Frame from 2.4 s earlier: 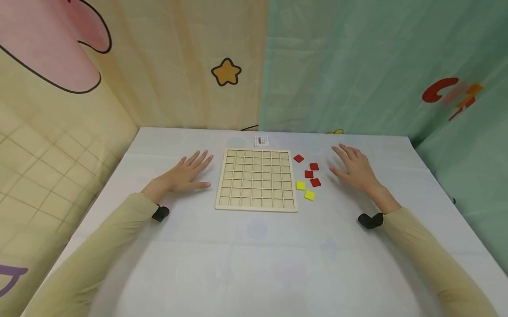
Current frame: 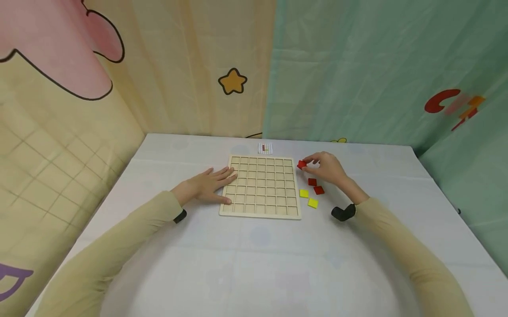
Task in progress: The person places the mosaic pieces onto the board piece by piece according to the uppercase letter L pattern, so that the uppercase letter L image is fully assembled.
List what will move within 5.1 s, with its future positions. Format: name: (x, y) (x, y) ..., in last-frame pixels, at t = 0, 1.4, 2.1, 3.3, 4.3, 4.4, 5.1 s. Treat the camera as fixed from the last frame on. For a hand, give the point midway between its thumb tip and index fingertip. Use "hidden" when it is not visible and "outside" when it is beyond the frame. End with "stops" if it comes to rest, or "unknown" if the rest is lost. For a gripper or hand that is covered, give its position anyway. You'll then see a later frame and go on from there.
red square mosaic tile: (302, 165) (253, 166) stops
red square mosaic tile: (302, 165) (302, 165) (302, 165) (302, 165) (302, 164) (302, 162) (285, 160)
right hand: (302, 166) (251, 166) (255, 164) (302, 165) (302, 165) (301, 164) (285, 161)

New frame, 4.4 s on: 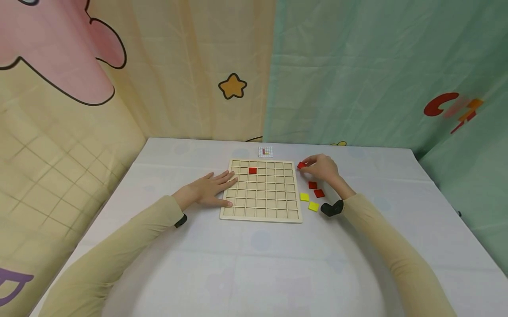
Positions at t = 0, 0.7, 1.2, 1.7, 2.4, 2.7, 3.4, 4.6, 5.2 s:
red square mosaic tile: (302, 166) (285, 163) (267, 169) (253, 175) stops
red square mosaic tile: (313, 185) (313, 185) (313, 185) (313, 185) (313, 185) (313, 185) (313, 185) (309, 180) (289, 174)
right hand: (301, 167) (284, 164) (266, 170) (252, 176) (253, 175) (264, 170) (299, 171) (307, 182) (286, 176)

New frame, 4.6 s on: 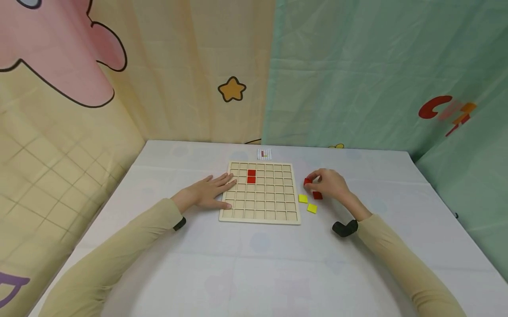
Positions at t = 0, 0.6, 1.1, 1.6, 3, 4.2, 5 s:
red square mosaic tile: (308, 181) (288, 176) (266, 180) (254, 183) (251, 187) stops
right hand: (306, 184) (285, 178) (262, 182) (250, 185) (261, 183) (320, 191) (320, 199)

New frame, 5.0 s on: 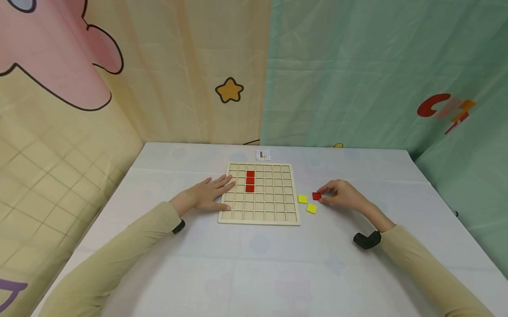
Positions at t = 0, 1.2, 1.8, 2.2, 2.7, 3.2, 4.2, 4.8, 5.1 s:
red square mosaic tile: (317, 195) (291, 188) (264, 190) (254, 194) (249, 195) stops
right hand: (319, 199) (292, 191) (264, 193) (253, 196) (249, 197) (251, 195) (296, 187) (302, 199) (302, 199)

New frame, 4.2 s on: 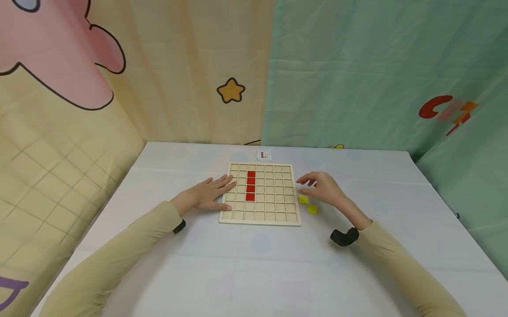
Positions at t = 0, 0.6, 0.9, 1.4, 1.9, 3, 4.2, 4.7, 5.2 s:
yellow square mosaic tile: (303, 200) (303, 200) (303, 198) (303, 198) (302, 194) (267, 194) (260, 197) stops
right hand: (297, 188) (303, 200) (303, 200) (305, 200) (304, 197) (267, 196) (260, 199) (272, 194) (299, 190)

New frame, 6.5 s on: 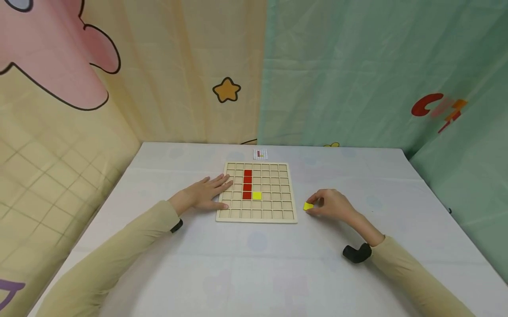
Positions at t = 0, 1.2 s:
yellow square mosaic tile: (308, 206) (277, 193)
right hand: (307, 209) (276, 196)

